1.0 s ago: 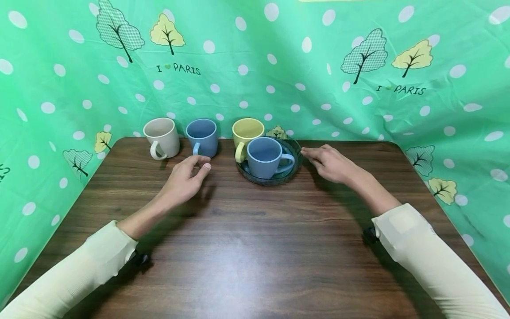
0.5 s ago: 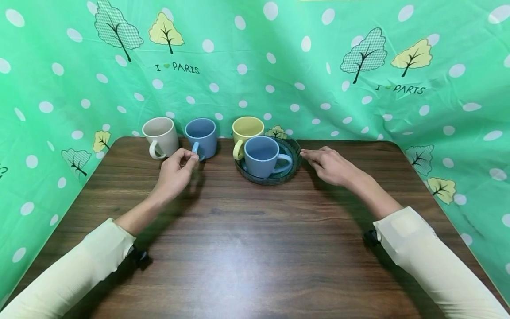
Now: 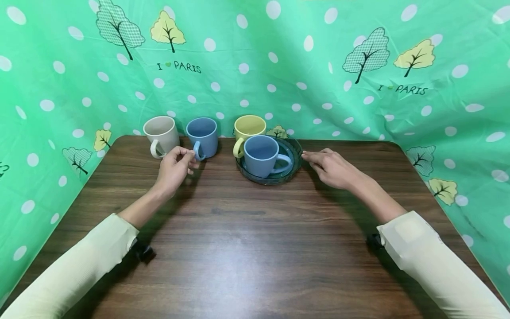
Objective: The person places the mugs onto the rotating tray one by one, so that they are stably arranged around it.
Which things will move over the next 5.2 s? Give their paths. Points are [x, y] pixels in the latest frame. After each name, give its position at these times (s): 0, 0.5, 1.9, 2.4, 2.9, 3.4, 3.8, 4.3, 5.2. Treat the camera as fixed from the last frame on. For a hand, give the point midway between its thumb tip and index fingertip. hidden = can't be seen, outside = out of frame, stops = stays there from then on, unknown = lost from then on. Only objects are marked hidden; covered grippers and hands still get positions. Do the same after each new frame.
blue mug: [261, 156] [261, 156] [259, 155] [258, 155] [256, 153] [254, 152] [252, 151] stops
yellow mug: [249, 131] [249, 130] [250, 129] [252, 127] [253, 126] [256, 125] [258, 125] stops
left hand: [200, 152] [200, 149] [211, 147] stops
right hand: [315, 160] [315, 160] [315, 163] [315, 166] [313, 172] unknown

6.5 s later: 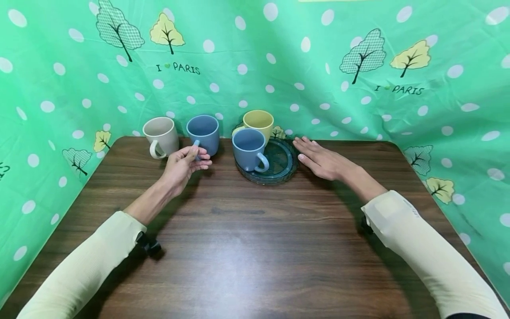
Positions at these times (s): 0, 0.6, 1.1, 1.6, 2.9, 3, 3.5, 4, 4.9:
blue mug: [249, 149] [249, 149] [248, 147] [246, 144] [247, 140] [247, 140] [248, 138] stops
yellow mug: [260, 124] [260, 124] [263, 125] [267, 127] [272, 129] [272, 129] [274, 129] [276, 129] [279, 131]
left hand: [208, 149] [209, 148] [208, 149] [206, 151] [204, 154] [204, 155] [203, 157] [206, 159] [208, 158]

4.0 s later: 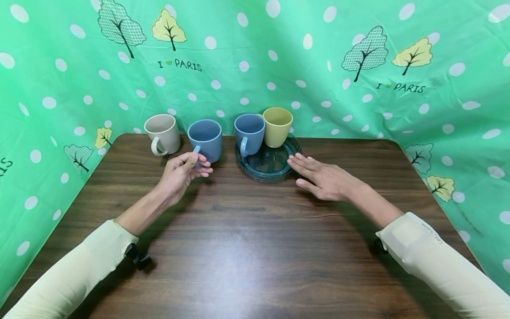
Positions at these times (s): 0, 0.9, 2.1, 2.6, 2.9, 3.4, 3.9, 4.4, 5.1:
blue mug: [205, 141] [208, 140] [220, 139] [225, 139] [227, 139] [234, 142] [244, 145] [251, 148] [255, 147]
blue mug: [249, 134] [252, 133] hidden [254, 130] [256, 124] stops
left hand: [208, 156] [210, 155] [221, 157] [226, 157] [228, 158] [235, 161] [246, 164] [253, 166] [263, 166]

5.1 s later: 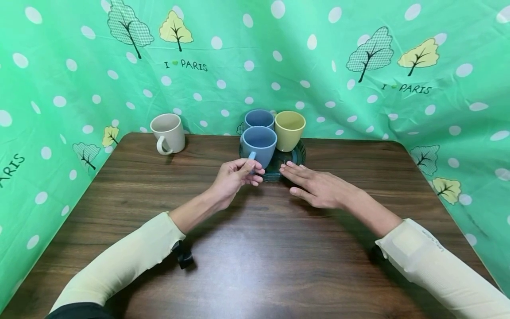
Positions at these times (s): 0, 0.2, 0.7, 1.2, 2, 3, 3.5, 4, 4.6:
left hand: [266, 165] [268, 165] [271, 163] [276, 163] [274, 162] [272, 163] [266, 163] [256, 161] [242, 160]

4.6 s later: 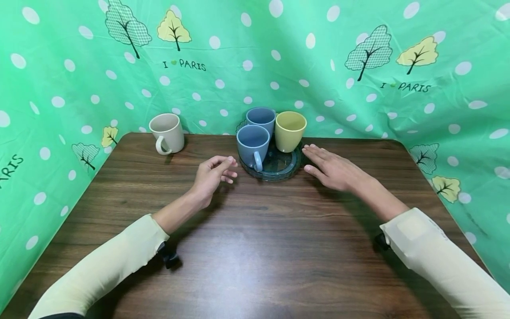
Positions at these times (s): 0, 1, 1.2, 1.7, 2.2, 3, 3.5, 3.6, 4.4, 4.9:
blue mug: [261, 120] [262, 120] [263, 120] [266, 121] [267, 122] [268, 123] stops
left hand: [241, 159] [217, 152] [212, 151] [202, 150] [192, 147] [178, 146] [172, 146] [171, 146] [162, 144] [158, 144]

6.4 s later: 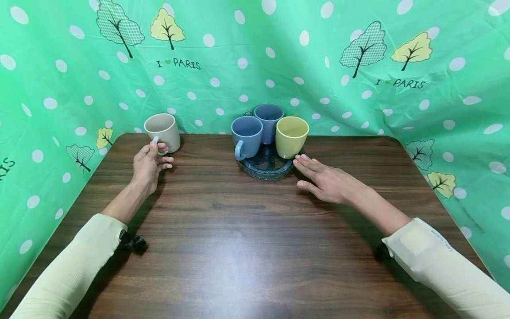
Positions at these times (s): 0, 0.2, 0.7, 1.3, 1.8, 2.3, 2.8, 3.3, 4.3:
light gray mug: [163, 133] [163, 133] [163, 133] [162, 132] [163, 133] [163, 133] [160, 132] [161, 132] [173, 135]
left hand: [165, 143] [165, 143] [165, 143] [166, 142] [166, 144] [168, 144] [167, 144] [168, 145] [177, 151]

